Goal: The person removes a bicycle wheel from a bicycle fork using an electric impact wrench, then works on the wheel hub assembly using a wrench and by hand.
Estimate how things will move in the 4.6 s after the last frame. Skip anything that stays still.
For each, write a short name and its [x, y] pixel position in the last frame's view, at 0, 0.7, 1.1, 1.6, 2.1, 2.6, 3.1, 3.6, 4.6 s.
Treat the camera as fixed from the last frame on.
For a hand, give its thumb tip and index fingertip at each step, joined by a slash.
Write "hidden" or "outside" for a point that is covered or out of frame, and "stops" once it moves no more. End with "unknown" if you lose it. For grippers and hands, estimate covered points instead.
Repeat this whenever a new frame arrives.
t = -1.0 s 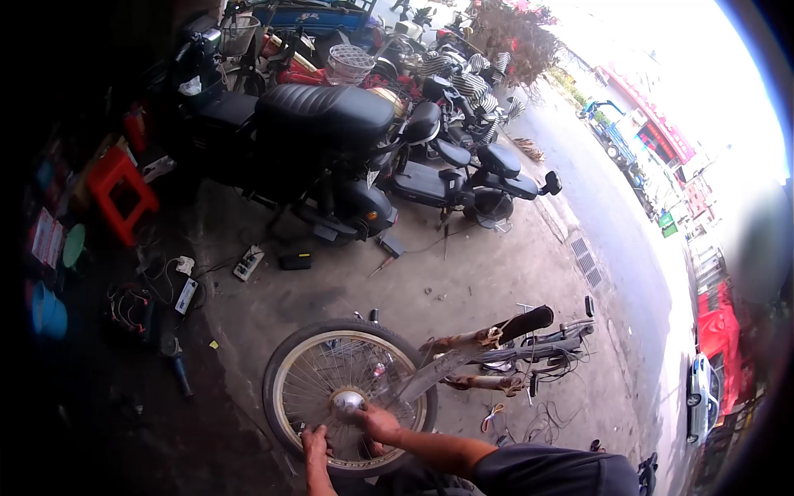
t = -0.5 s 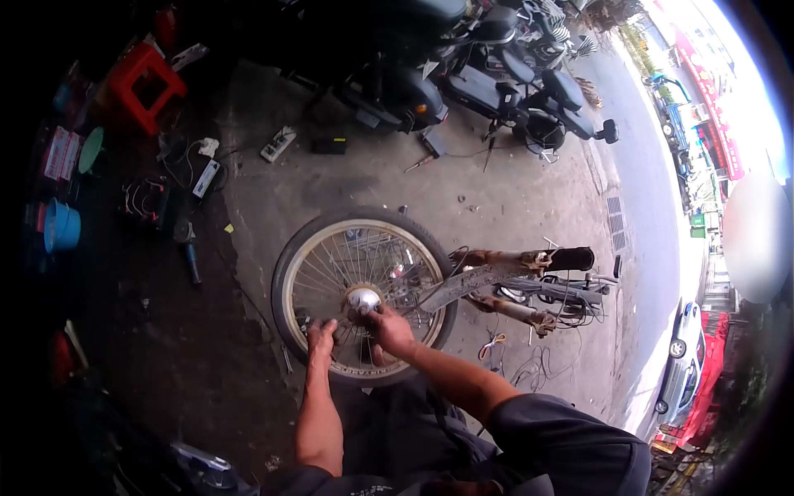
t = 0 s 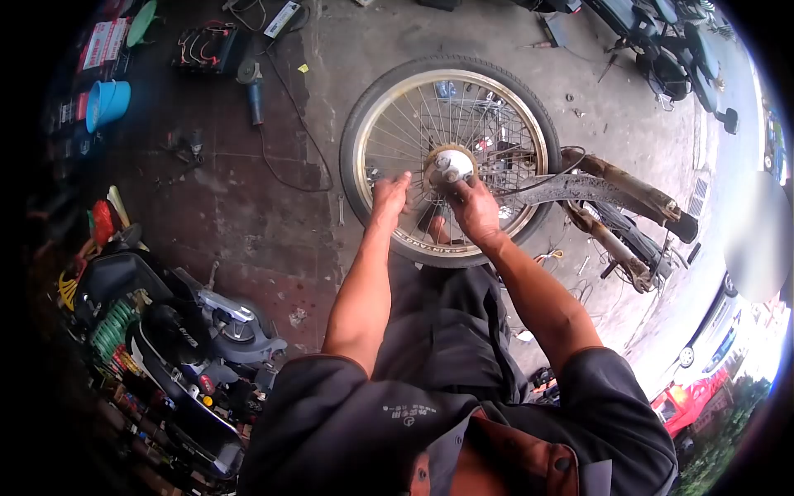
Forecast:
right hand: [449, 197]/[449, 183] [448, 196]/[446, 180] [451, 197]/[450, 183] [448, 198]/[445, 181] [449, 198]/[445, 180] [449, 196]/[448, 185] [453, 198]/[451, 186] [452, 198]/[452, 185] [464, 204]/[465, 200]

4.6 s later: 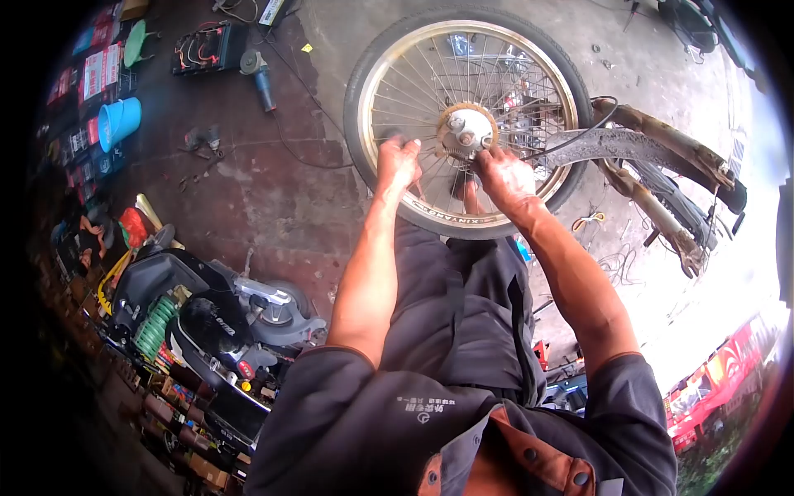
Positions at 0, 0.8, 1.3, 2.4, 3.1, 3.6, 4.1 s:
left hand: [417, 138]/[417, 146] [424, 151]/[424, 144] [444, 153]/[434, 129] [408, 140]/[408, 144] [416, 143]/[419, 149] [442, 145]/[443, 149] [378, 240]/[378, 239]
right hand: [485, 169]/[485, 164] [481, 172]/[482, 165] [475, 168]/[480, 168] [479, 172]/[479, 165] [479, 174]/[479, 164] [467, 165]/[475, 166] [467, 166]/[473, 168]

